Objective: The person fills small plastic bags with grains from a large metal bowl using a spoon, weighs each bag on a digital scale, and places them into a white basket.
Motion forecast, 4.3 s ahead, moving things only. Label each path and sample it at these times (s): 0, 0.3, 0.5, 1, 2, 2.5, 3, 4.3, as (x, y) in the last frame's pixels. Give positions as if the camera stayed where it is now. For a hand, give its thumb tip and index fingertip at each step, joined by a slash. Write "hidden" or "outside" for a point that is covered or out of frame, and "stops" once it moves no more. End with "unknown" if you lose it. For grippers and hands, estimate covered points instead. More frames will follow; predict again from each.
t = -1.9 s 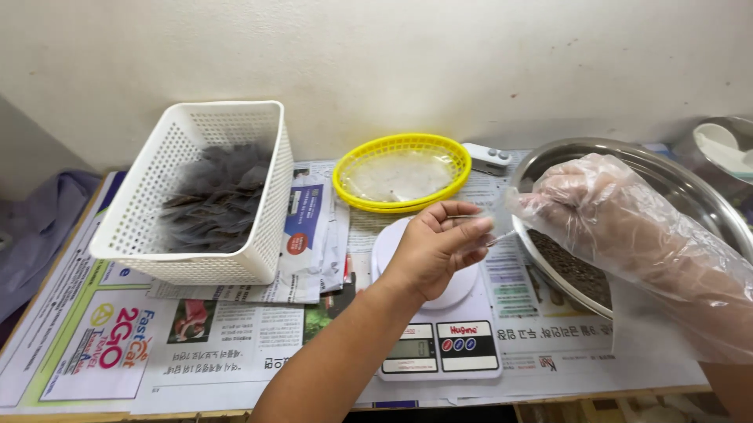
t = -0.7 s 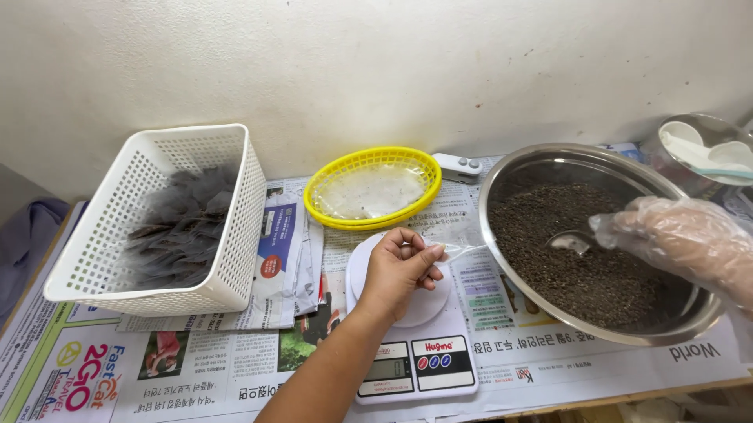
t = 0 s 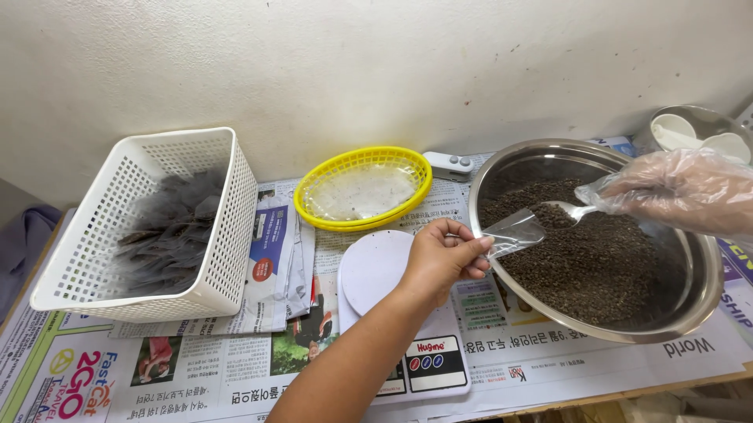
metal spoon: (588, 210) (563, 217) (542, 211) (553, 206) (569, 201) (519, 222) (529, 214) (571, 250)
small clear plastic bag: (509, 235) (524, 236) (514, 234) (483, 245) (469, 261) (466, 269) (470, 264) (401, 271)
left hand: (491, 240)/(469, 238) (504, 251)/(480, 238) (506, 266)/(479, 234) (480, 272)/(491, 250) (463, 294)/(476, 260) (465, 293)/(481, 263) (464, 283)/(478, 262) (349, 243)/(347, 225)
right hand: (621, 211)/(601, 194) (594, 209)/(576, 201) (588, 168)/(589, 167) (549, 163)/(584, 219) (632, 156)/(589, 167) (557, 216)/(539, 206) (567, 208)/(552, 195) (413, 251)/(408, 245)

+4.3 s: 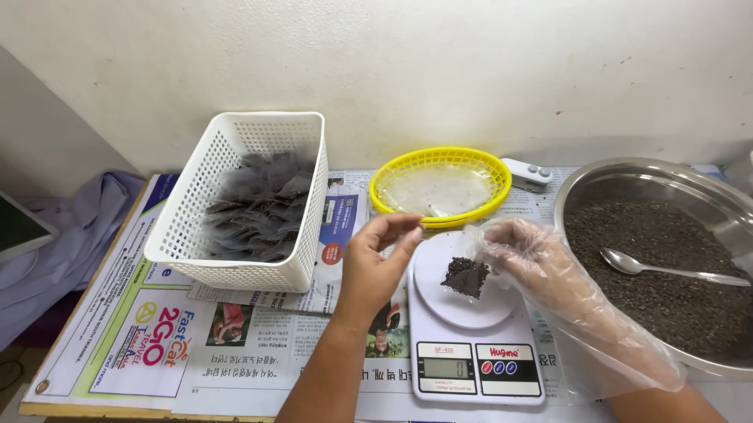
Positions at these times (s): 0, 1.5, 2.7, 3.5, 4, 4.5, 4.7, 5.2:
metal spoon: (661, 270) (661, 270) (653, 257) (662, 241) (634, 257) (680, 223) (655, 261) (660, 266)
small clear plastic bag: (468, 270) (470, 273) (547, 291) (566, 293) (562, 300) (535, 294) (482, 274) (466, 283)
left hand: (423, 235)/(422, 217) (454, 284)/(445, 240) (551, 319)/(558, 280) (569, 314)/(573, 293) (568, 326)/(578, 297) (537, 311)/(555, 289) (491, 291)/(504, 273) (474, 295)/(480, 280)
right hand: (486, 251)/(478, 245) (485, 233)/(481, 227) (689, 261)/(674, 266) (692, 239)/(671, 226) (666, 244)/(647, 231) (691, 222)/(694, 210) (658, 258)/(656, 250) (486, 268)/(475, 238)

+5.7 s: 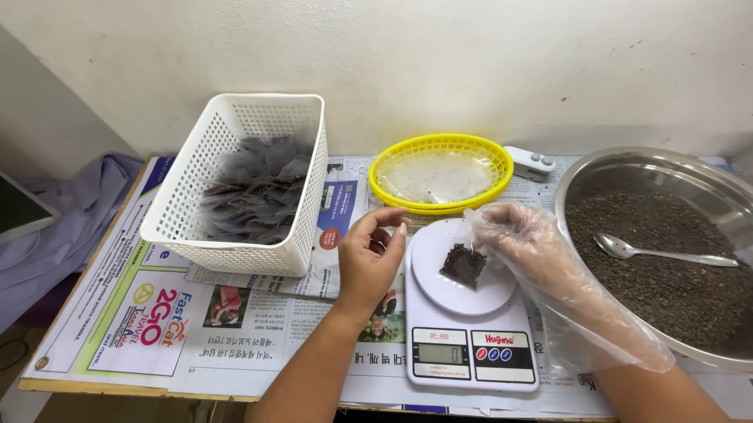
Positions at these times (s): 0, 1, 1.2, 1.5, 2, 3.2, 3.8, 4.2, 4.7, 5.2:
metal spoon: (654, 254) (654, 254) (654, 254) (654, 254) (654, 254) (638, 241) (646, 228) (614, 246) (675, 223) (670, 232)
small clear plastic bag: (467, 258) (459, 267) (459, 267) (461, 266) (455, 265) (551, 281) (545, 295) (547, 298) (522, 279) (461, 255)
left hand: (402, 229)/(405, 211) (414, 238)/(416, 219) (425, 251)/(422, 225) (452, 296)/(443, 237) (479, 279)/(471, 241) (554, 293)/(561, 276) (551, 308)/(559, 288) (555, 313)/(565, 289) (526, 294)/(546, 274) (468, 273)/(474, 253)
right hand: (471, 230)/(474, 222) (487, 212)/(483, 203) (487, 216)/(481, 208) (479, 221)/(481, 219) (491, 261)/(493, 250) (663, 232)/(661, 235) (688, 221)/(666, 219) (657, 237)/(644, 229) (691, 219)/(696, 223) (587, 228)/(599, 204)

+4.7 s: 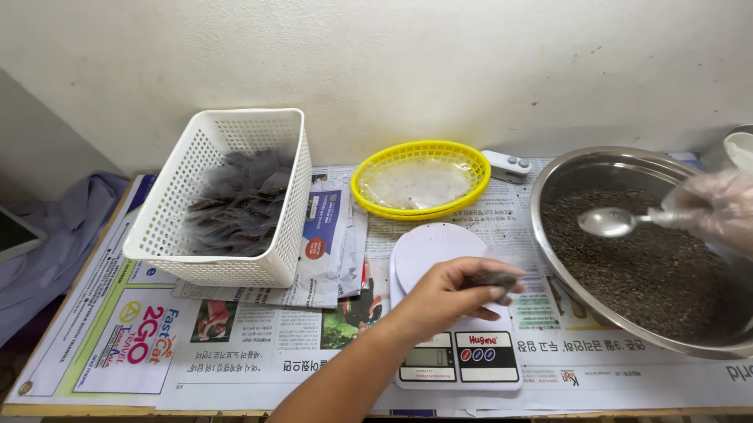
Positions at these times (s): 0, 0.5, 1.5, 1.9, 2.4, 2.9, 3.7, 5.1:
metal spoon: (646, 219) (637, 228) (619, 248) stops
small clear plastic bag: (494, 278) (435, 258) (443, 266) (443, 266) (443, 266) (443, 273) (233, 112) hidden
left hand: (500, 293)/(518, 273) (444, 275)/(449, 255) (410, 250)/(414, 236) (404, 246)/(412, 233) (423, 266)/(409, 239) (449, 301)/(430, 236) (217, 116)/(236, 116) (247, 147)/(239, 144)
right hand: (659, 214)/(664, 217) (558, 226)/(570, 202) (456, 239)/(461, 223) (470, 212)/(471, 204) (469, 211)/(464, 205) (452, 240)/(457, 241) (488, 239)/(484, 218) (464, 262)/(457, 244)

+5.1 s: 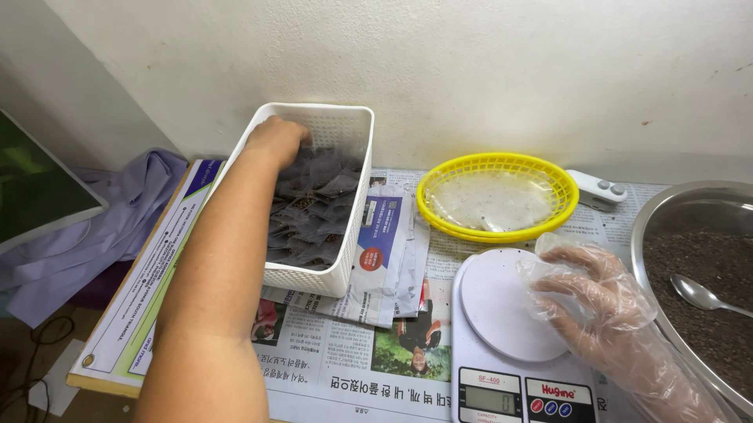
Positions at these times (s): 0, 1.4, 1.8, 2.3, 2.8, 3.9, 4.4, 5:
small clear plastic bag: hidden hidden hidden hidden hidden (492, 161) (564, 270) (557, 291)
left hand: (306, 146)/(296, 141) (305, 148)/(324, 134) (328, 162)/(339, 145) (444, 188)/(478, 181) (469, 190)/(471, 191) (479, 167)/(474, 172) (552, 256)/(553, 251) (555, 305)/(550, 297)
right hand: (544, 306)/(538, 285) (538, 309)/(529, 286) (539, 305)/(531, 286) (651, 265)/(655, 241) (717, 277)/outside (683, 270)/(722, 253) (580, 287)/(576, 267) (557, 305)/(562, 278)

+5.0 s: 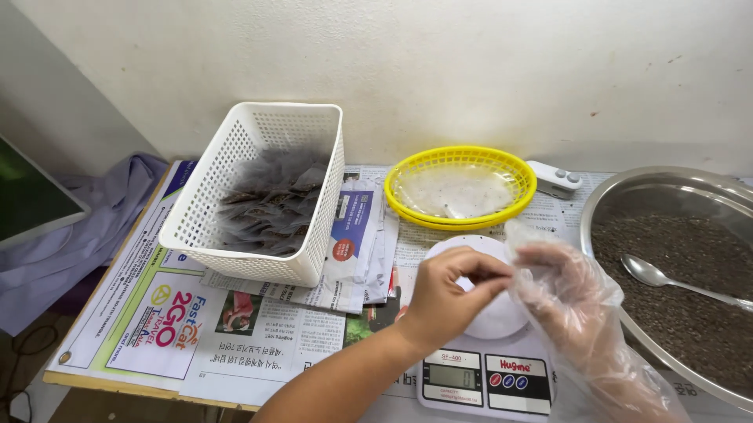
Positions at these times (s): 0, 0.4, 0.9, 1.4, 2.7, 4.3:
metal spoon: (684, 286) (684, 286) (684, 286) (684, 286) (729, 284) (692, 229)
small clear plastic bag: (515, 268) (519, 282) (512, 287) (522, 288) (608, 269) (613, 254)
left hand: (513, 281)/(508, 274) (514, 288)/(503, 273) (511, 287)/(498, 253) (508, 277)/(488, 263) (588, 255)/(566, 258) (607, 285)/(606, 266)
right hand: (516, 281)/(521, 256) (539, 277)/(542, 280) (543, 266)/(548, 280) (648, 244)/(645, 250) (745, 291)/(719, 272) (719, 210)/(716, 225)

